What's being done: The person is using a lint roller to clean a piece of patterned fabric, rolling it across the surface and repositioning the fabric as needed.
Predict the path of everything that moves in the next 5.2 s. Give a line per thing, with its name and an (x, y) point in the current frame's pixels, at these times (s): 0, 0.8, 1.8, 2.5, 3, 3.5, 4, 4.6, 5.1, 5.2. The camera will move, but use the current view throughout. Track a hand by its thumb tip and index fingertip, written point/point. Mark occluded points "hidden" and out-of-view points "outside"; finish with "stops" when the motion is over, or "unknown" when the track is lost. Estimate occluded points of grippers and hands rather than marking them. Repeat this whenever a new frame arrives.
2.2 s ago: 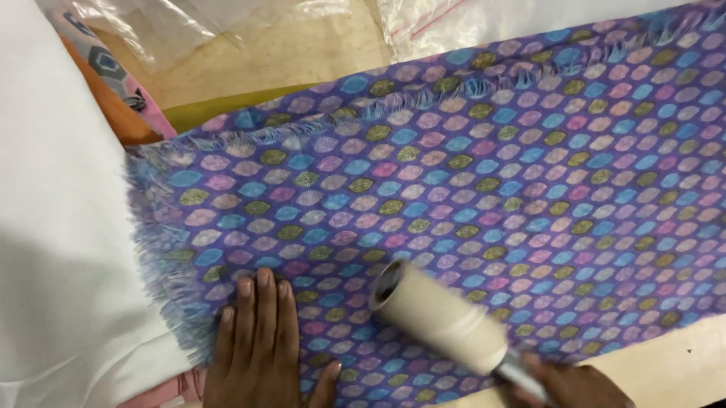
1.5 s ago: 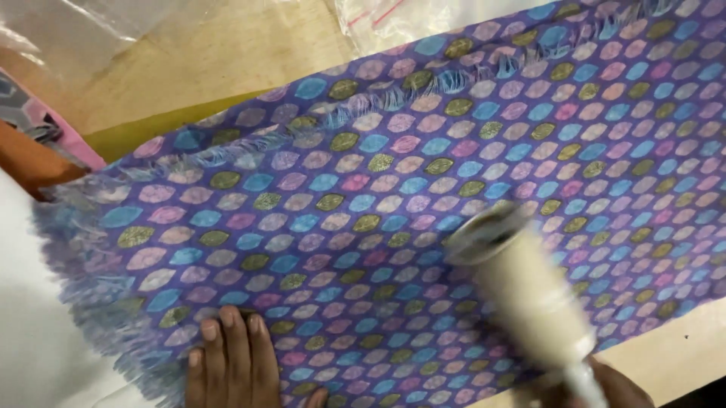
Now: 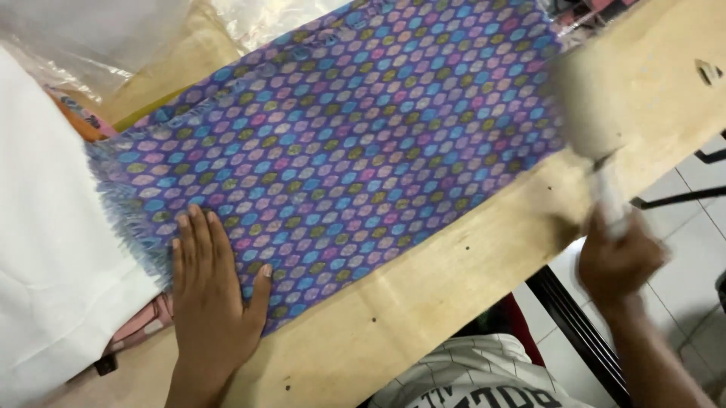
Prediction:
lint roller: (599, 138) (617, 145) hidden (313, 40) (319, 23) (321, 14) (218, 22) (222, 59) (227, 25) outside
left hand: (267, 265)/(211, 213) (261, 270)/(205, 218) (259, 269)/(203, 218) (148, 143)/(144, 138) (163, 148)/(168, 136) (336, 207)/(343, 208) (335, 221)/(337, 229) (329, 214)/(330, 223) (334, 227)/(339, 219) (333, 223)/(339, 214)
right hand: (594, 210)/(609, 235) (628, 208)/(647, 247) (607, 153)/(612, 130) (390, 51)/(391, 40) (388, 39)/(396, 29) (379, 26)/(413, 36) (270, 30)/(289, 15) (276, 61)/(290, 41) (288, 35)/(321, 33) (311, 7)/(352, 21)

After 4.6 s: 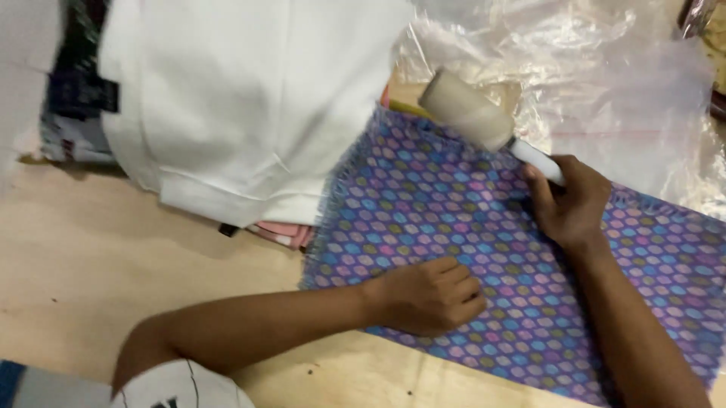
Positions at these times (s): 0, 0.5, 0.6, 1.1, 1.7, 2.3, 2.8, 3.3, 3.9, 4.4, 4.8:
lint roller: (490, 128) (504, 106) (549, 108) (562, 155) (643, 176) (571, 221) (605, 188) (626, 181) (596, 189) (564, 209) (563, 220)
left hand: (480, 301)/(464, 302) (456, 303)/(463, 301) (461, 301)/(465, 297) (458, 296)/(489, 264) (474, 286)/(504, 249) (474, 285)/(505, 248) (474, 283)/(506, 248) (475, 285)/(506, 249) outside outside (450, 288)/(432, 289)
right hand: (525, 166)/(542, 162) (536, 151)/(554, 169) (573, 154)/(584, 184) (587, 193)/(608, 213) (669, 220)/(659, 261) (647, 231)/(632, 249) (688, 230)/(652, 260) (699, 239)/(666, 264) (697, 234)/(654, 263) (649, 226)/(641, 263) (597, 238)/(615, 220)

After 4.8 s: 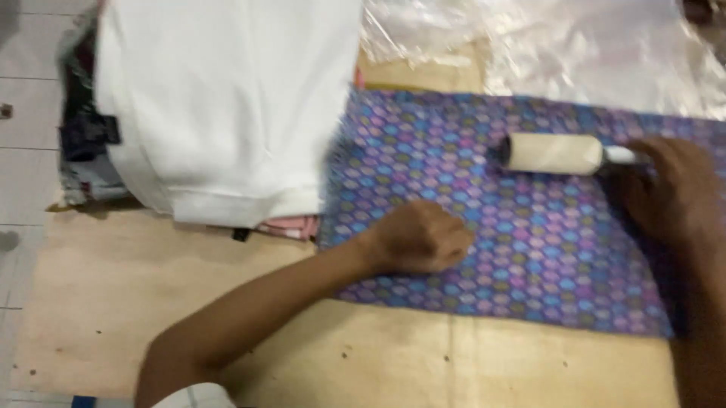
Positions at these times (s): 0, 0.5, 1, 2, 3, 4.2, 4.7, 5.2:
lint roller: (573, 154) (450, 82) (466, 75) (453, 122) (452, 115) (446, 135) (451, 96) (454, 115)
right hand: (613, 162)/(627, 138) (484, 104)/(492, 74) (494, 95)/(507, 74) (475, 128)/(500, 117) (475, 125)/(497, 114) (471, 135)/(489, 121) (475, 114)/(494, 96) (480, 121)/(493, 101)

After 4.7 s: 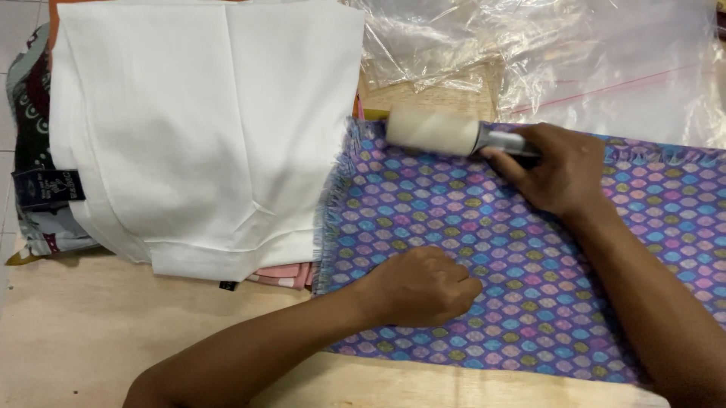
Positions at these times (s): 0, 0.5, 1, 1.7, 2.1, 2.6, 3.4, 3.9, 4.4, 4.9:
lint roller: (458, 136) (463, 158) (454, 161) (467, 154) (459, 174) (462, 174) (462, 193) (454, 155) stops
right hand: (485, 158)/(506, 138) (491, 168)/(505, 145) (480, 170)/(502, 156) (494, 158)/(495, 140) (487, 175)/(485, 156) (489, 176)/(484, 154) (494, 176)/(504, 165) (517, 144)/(532, 173) (511, 148)/(530, 172) (523, 139)/(536, 168)

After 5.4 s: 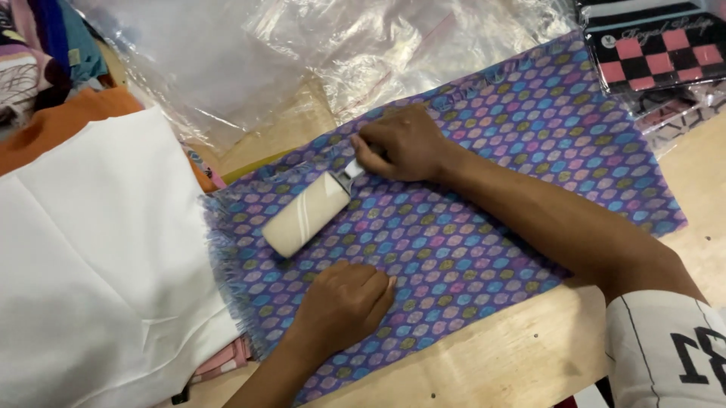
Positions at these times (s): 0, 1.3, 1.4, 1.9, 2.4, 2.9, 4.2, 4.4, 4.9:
lint roller: (321, 201) (314, 187) (311, 182) (322, 164) (407, 106) (460, 71) (470, 111) (479, 104) (472, 111)
purple patterned fringed fabric: (442, 215) (442, 215) (442, 215) (442, 215) (442, 215) (442, 215) (450, 193) stops
left hand: (394, 282)/(376, 298) (388, 281)/(373, 299) (387, 284)/(373, 300) (400, 296)/(385, 289) (390, 286)/(379, 288) (379, 278)/(371, 286) (256, 189)/(240, 187) (251, 185)/(231, 187) (241, 202)/(230, 196)
right hand: (353, 141)/(375, 154) (340, 179)/(349, 149) (336, 182)/(343, 149) (374, 175)/(369, 146) (443, 137)/(449, 113) (473, 107)/(491, 116) (507, 95)/(483, 83) (524, 92)/(488, 71) (499, 98)/(482, 85)

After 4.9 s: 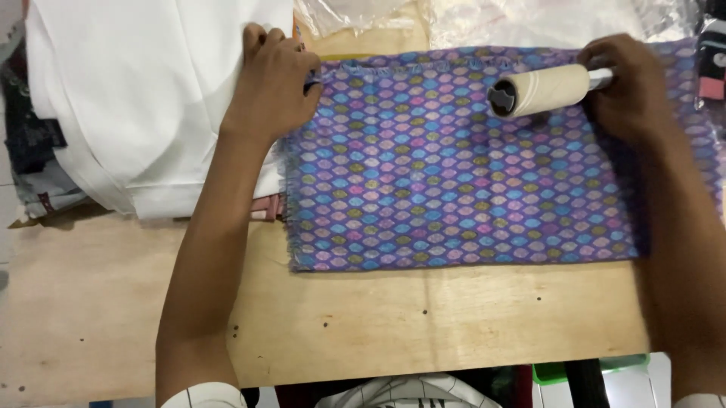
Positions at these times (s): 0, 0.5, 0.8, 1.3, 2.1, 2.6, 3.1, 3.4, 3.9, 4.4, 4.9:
lint roller: (558, 86) (553, 95) (476, 100) (475, 79) (484, 55) (515, 120) (653, 61) (558, 92) (555, 99) (474, 133) (413, 53)
purple patterned fringed fabric: (505, 156) (501, 156) (497, 159) (492, 163) stops
left hand: (322, 86)/(314, 78) (303, 106)/(319, 108) (300, 109)/(316, 110) (300, 82)/(301, 87) (306, 78)/(322, 50) (389, 126)/(376, 74) (388, 115)/(366, 63) (388, 113)/(362, 60) (386, 114)/(344, 56) (459, 254)/(486, 224) (455, 244)/(476, 212)
right hand: (591, 82)/(581, 61) (549, 79)/(554, 34) (490, 84)/(478, 46) (505, 64)/(499, 46) (531, 59)/(527, 51) (556, 153)/(563, 117) (648, 101)/(665, 72) (585, 122)/(596, 94) (585, 129)/(591, 100) (515, 143)/(511, 118) (441, 62)/(449, 45)

